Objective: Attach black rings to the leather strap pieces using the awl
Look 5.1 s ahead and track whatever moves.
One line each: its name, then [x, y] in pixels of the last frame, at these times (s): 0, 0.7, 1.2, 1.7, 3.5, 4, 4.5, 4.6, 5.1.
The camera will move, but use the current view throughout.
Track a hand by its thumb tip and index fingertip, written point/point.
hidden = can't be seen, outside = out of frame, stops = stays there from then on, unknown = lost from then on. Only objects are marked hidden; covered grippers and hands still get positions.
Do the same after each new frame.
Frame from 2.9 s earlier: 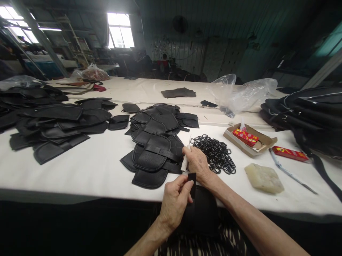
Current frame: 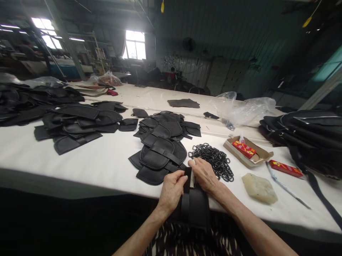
white-handled awl: [192, 176] [201, 185] [199, 189] [198, 192] [212, 239] [207, 222] [203, 209] [204, 211] [208, 212]
black leather piece with strap: [191, 206] [187, 204] [180, 200] [182, 198] [198, 185] [199, 181] [200, 177] [199, 179] [198, 182]
black D-ring: hidden [196, 168] [192, 165] [189, 172] hidden hidden hidden hidden [202, 189]
left hand: [187, 176]/[188, 183] [192, 175]/[191, 178] [189, 173]/[192, 162] [191, 170]/[189, 168] [203, 188]/[203, 190] unknown
right hand: [194, 167]/[191, 170] [202, 174]/[198, 177] [199, 176]/[195, 179] [198, 178]/[193, 177] [208, 210]/[206, 219] unknown

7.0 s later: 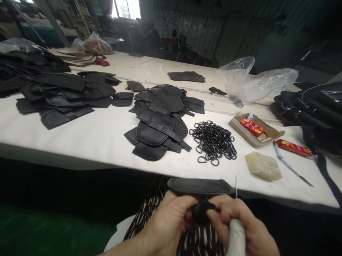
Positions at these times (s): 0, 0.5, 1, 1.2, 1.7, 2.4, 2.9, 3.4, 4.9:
white-handled awl: [237, 233] [212, 189] [206, 177] [206, 175] [205, 173] [203, 173] [247, 198] [292, 201] outside
black leather piece with strap: [200, 191] [196, 159] [196, 156] [196, 155] [196, 156] [197, 154] [199, 155] [199, 155] [197, 150]
left hand: [202, 199]/[198, 190] [200, 158]/[204, 167] [200, 158]/[203, 166] [201, 158]/[202, 165] [200, 158]/[205, 165] [203, 156]/[203, 167] [201, 153]/[201, 160] [199, 154]/[200, 160] [196, 154]/[199, 154]
right hand: [208, 210]/[220, 224] [205, 173]/[208, 177] [203, 163]/[204, 166] [203, 162]/[204, 167] [202, 161]/[205, 168] [204, 159]/[204, 168] [225, 182]/[235, 185] [278, 188]/[267, 184] [321, 182]/[305, 190]

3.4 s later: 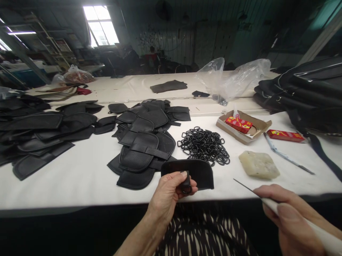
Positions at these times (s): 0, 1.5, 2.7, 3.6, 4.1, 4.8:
white-handled awl: [291, 219] outside outside [241, 189] [235, 193] [268, 198]
black leather piece with strap: [188, 174] [186, 167] [191, 168] [192, 169] [191, 170] [189, 170]
left hand: [187, 173]/[190, 180] [186, 172]/[189, 171] [191, 172]/[195, 172] [193, 172]/[198, 175] [193, 173]/[197, 176] [187, 170]/[190, 174]
right hand: [273, 205]/[262, 198] [318, 182]/[306, 194] [299, 178]/[292, 184] [217, 174]/[214, 183] [207, 181]/[206, 186] [239, 184]/[236, 191]

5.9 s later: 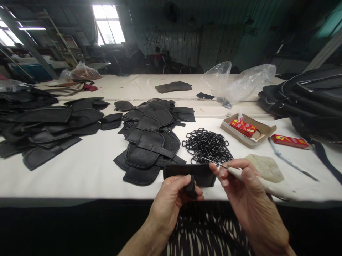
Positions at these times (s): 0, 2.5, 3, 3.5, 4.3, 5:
white-handled awl: [251, 179] hidden [266, 197] [235, 196] [203, 181] [213, 180]
black leather piece with strap: [190, 176] hidden hidden hidden [30, 121] [30, 121]
black leather piece with strap: [145, 149] [142, 154] [152, 150] [135, 156] [175, 200] [190, 207]
black D-ring: hidden hidden hidden hidden [196, 172] [201, 166]
left hand: [192, 175]/[197, 186] [139, 163]/[145, 157] [158, 156]/[164, 158] [141, 137]/[136, 135] [180, 172]/[181, 173] [193, 177]/[195, 180]

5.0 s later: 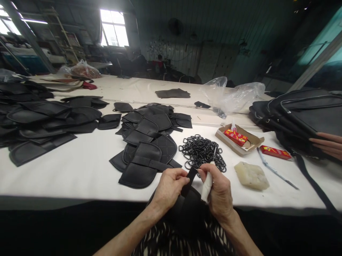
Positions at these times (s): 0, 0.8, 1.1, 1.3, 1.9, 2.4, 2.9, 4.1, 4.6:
white-handled awl: [208, 183] [200, 197] [202, 189] [202, 185] [185, 232] [201, 226] [196, 214] [196, 213] [196, 222]
black leather piece with strap: [184, 210] [183, 208] [184, 209] [186, 207] [186, 189] [183, 186] [184, 190] stops
black D-ring: [197, 170] [188, 180] [188, 180] [187, 177] [188, 187] [189, 196] hidden hidden hidden
left hand: [189, 180]/[191, 183] [186, 181]/[188, 178] [185, 181]/[189, 178] [184, 179]/[185, 174] [183, 186]/[185, 192] [187, 187]/[190, 199] [180, 196]/[182, 196] [188, 194]/[189, 209] [186, 191]/[190, 201]
right hand: [203, 172]/[200, 172] [194, 184]/[191, 181] [190, 179]/[195, 177] [192, 174]/[197, 174] [184, 218]/[178, 226] [193, 205]/[194, 206] [191, 200]/[194, 203] [192, 201]/[194, 205] [193, 207]/[194, 206]

